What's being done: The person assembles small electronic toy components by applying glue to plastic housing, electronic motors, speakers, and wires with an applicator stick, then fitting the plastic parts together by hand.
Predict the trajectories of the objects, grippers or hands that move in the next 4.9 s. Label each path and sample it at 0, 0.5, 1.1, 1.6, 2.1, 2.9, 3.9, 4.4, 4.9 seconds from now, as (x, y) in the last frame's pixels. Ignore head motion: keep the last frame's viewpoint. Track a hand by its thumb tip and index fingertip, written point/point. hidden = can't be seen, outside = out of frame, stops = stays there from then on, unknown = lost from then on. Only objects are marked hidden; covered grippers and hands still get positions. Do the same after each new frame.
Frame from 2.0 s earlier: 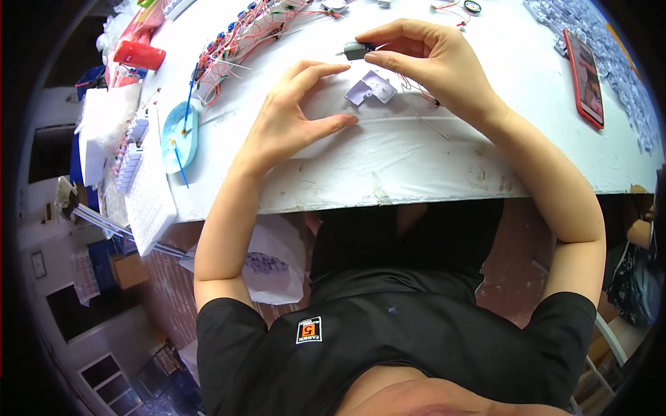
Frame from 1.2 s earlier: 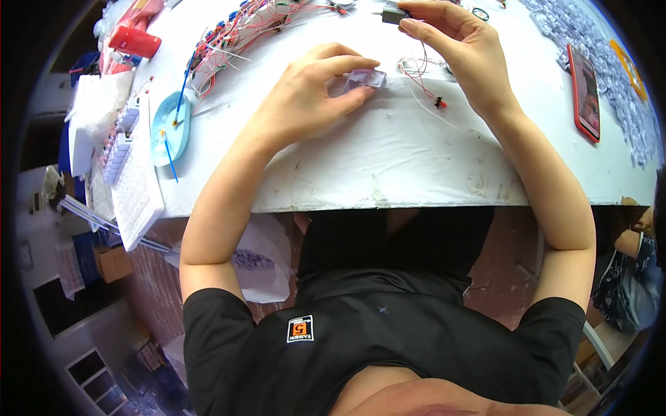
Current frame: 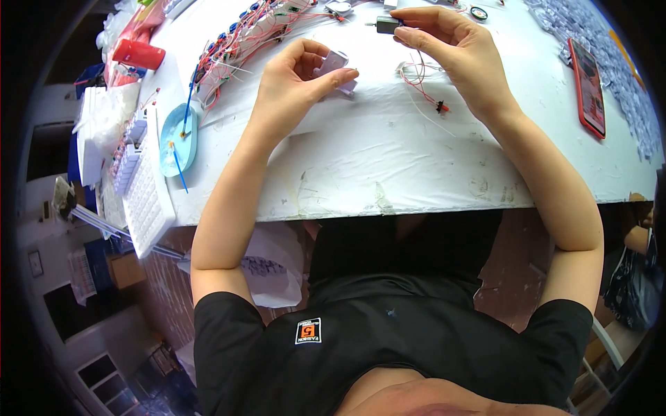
small grey motor with wires and speaker: (387, 24) outside hidden hidden hidden (370, 44) (380, 67) stops
lavender plastic housing half: (336, 70) (328, 32) stops
left hand: (348, 74)/(338, 52) (316, 43)/(302, 25) (431, 7)/outside (490, 24)/(496, 20) (537, 36)/(527, 23) (333, 91)/(356, 86) (370, 99)/(363, 58) (362, 84)/(364, 74) (356, 78)/(356, 74)
right hand: (400, 35)/(393, 20) (425, 1)/outside unknown

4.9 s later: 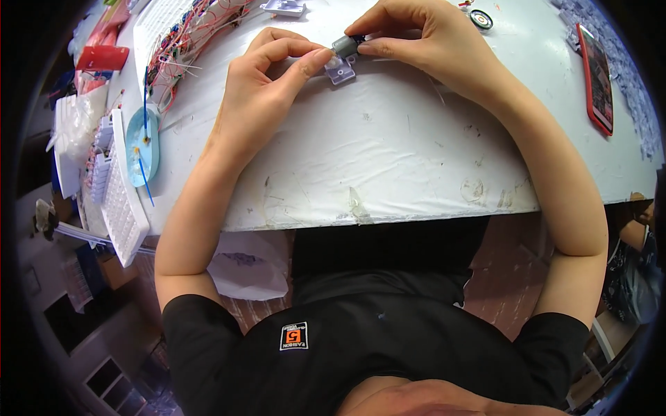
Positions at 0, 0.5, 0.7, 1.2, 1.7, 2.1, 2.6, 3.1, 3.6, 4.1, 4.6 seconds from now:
small grey motor with wires and speaker: (347, 46) (346, 47) (347, 46) (350, 48) (350, 48) (351, 48) (354, 58) (356, 63) (353, 63) (352, 67) (346, 72)
lavender plastic housing half with gear: (339, 70) (339, 70) (339, 70) (337, 66) (335, 65) (337, 69) (332, 73) (333, 80) (329, 82) (329, 85) (329, 88)
blue glue brush: (144, 179) (144, 179) (144, 179) (144, 179) (144, 179) (144, 179) (144, 179) (142, 182) (111, 169) (101, 182) (204, 115)
left hand: (323, 60)/(324, 55) (327, 54)/(322, 54) (320, 47)/(317, 48) (335, 88)/(330, 51) (341, 86)/(327, 50) (321, 71)/(314, 36) (114, 186)/(101, 174) (150, 188)/(147, 172) (102, 163)/(104, 163) (93, 179)/(95, 179) (188, 111)/(181, 94)
right hand: (368, 47)/(356, 34) (367, 47)/(354, 36) (366, 50)/(353, 36) (374, 54)/(361, 39) (399, 42)/(368, 37) (393, 35)/(356, 23) (386, 53)/(363, 46) (380, 68)/(368, 55) (379, 70)/(364, 56) (376, 74)/(363, 60) (365, 84)/(354, 62)

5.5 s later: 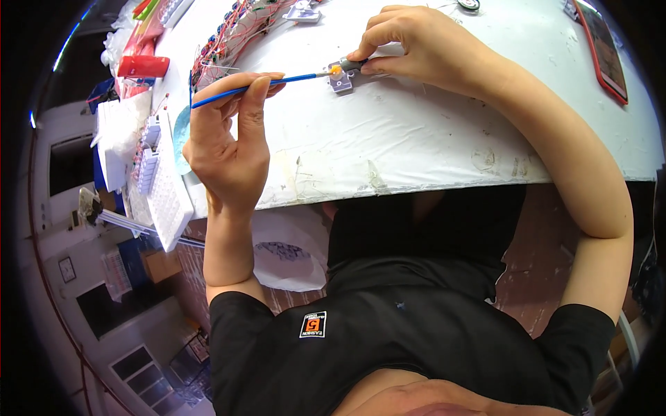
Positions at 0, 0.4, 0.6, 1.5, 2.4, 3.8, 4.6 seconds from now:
small grey motor with wires and speaker: (353, 63) (351, 64) (352, 65) (352, 64) (355, 64) (391, 60) (389, 59)
lavender plastic housing half with gear: (340, 78) (340, 79) (341, 79) (341, 78) (344, 77) (376, 70) (373, 69)
blue glue brush: (268, 83) (288, 95) (318, 116) (309, 121) (311, 121) hidden hidden
left hand: (264, 86)/(252, 72) (292, 93)/(282, 79) (314, 125)/(312, 109) (308, 136)/(303, 122) (307, 141)/(306, 125) outside outside
right hand: (371, 71)/(363, 59) (370, 71)/(362, 60) (371, 72)/(365, 61) (372, 70)/(364, 59) (374, 70)/(361, 55) (409, 67)/(402, 53) (394, 57)/(394, 43)

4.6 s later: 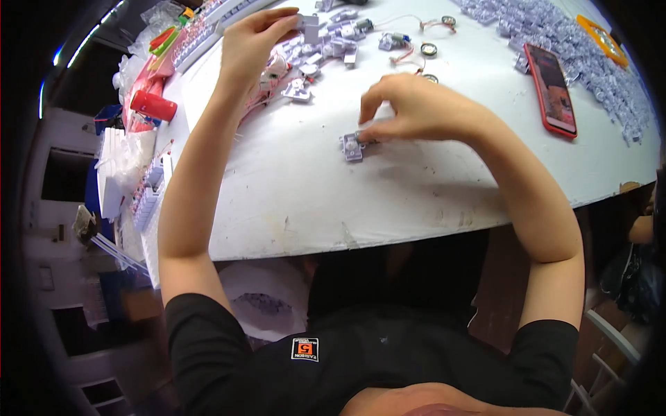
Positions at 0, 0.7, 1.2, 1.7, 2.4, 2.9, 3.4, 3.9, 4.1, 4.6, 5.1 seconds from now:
small grey motor with wires and speaker: (365, 137) (374, 134) (374, 134) (374, 134) (374, 134) (374, 134) (374, 134) (374, 134) (372, 132) (368, 127) (367, 119)
lavender plastic housing half with gear: (352, 147) (362, 150) (362, 150) (362, 150) (362, 150) (362, 150) (362, 150) (372, 150) (358, 149) (355, 135) (353, 125)
lavender plastic housing cover: (307, 27) (353, 118) (334, 130) (332, 137) (340, 134) (354, 137) (355, 140) (359, 141) (346, 141) (353, 127) (351, 118)
left hand: (289, 18)/(294, 12) (340, 145)/(337, 112) (326, 151)/(320, 126) (321, 156)/(317, 133) (326, 150)/(323, 127) (340, 158)/(346, 132) (345, 155)/(349, 133) (347, 154)/(358, 142) (331, 157)/(342, 148) (339, 140)/(339, 122) (355, 131)/(349, 112)
right hand: (369, 136)/(371, 123) (345, 99)/(337, 97) (340, 104)/(335, 95) (320, 119)/(321, 104) (371, 145)/(368, 130) (363, 135)/(358, 120) (367, 133)/(358, 126) (373, 125)/(368, 117) (358, 125)/(354, 118) (374, 144)/(360, 121) (370, 127)/(366, 114)

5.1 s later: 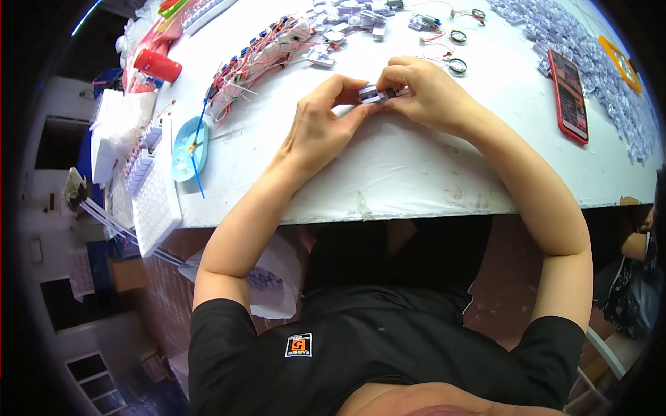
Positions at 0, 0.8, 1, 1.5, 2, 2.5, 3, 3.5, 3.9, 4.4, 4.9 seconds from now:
small grey motor with wires and speaker: (386, 94) (128, 165) (84, 177) (98, 176) (109, 176) (117, 176) (115, 168) (114, 161) (141, 148) hidden hidden
lavender plastic housing half with gear: (371, 98) (112, 186) (77, 194) (91, 189) (101, 186) (108, 183) (107, 176) (105, 169) (133, 154) (147, 148) hidden
lavender plastic housing cover: (368, 92) (123, 150) (80, 168) (93, 168) (103, 168) (111, 168) (109, 162) (108, 157) (137, 143) (151, 140) hidden
left hand: (371, 105)/(367, 85) (125, 186)/(115, 164) (86, 195)/(79, 178) (69, 174)/(68, 159) (88, 169)/(85, 160) (116, 174)/(109, 165) (122, 171)/(117, 164) (110, 163)/(106, 158) (133, 153)/(127, 148) (152, 148)/(147, 143) (157, 143)/(153, 142)
right hand: (386, 103)/(384, 90) (153, 158)/(149, 143) (100, 174)/(103, 157) (165, 164)/(150, 148) (151, 162)/(150, 155) (163, 144)/(162, 138) (164, 136)/(164, 132) (168, 139)/(170, 130) (146, 135)/(148, 134) (148, 138)/(151, 134) (144, 133)/(141, 120)

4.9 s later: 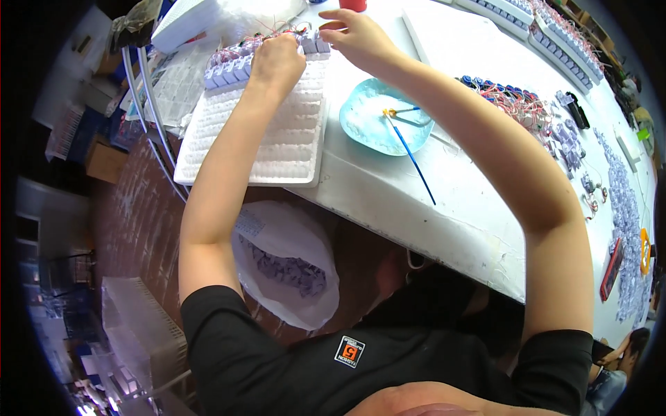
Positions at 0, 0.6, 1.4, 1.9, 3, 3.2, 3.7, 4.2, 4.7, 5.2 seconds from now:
lavender plastic housing cover: hidden hidden (283, 57) (269, 57) hidden hidden hidden hidden hidden hidden
left hand: (302, 55)/(293, 49) (265, 34)/(263, 28) (269, 58)/(270, 49) (276, 68)/(274, 47) (277, 59)/(264, 60) (277, 57)/(263, 59) (278, 58)/(262, 57) (277, 61)/(262, 59) (276, 52)/(263, 51) (275, 58)/(262, 57)
right hand: (321, 32)/(320, 15) (533, 240)/(534, 210) (548, 224)/(548, 211) (549, 221)/(547, 207) (547, 222)/(545, 206) (544, 222)/(543, 206) (541, 220)/(539, 208) stops

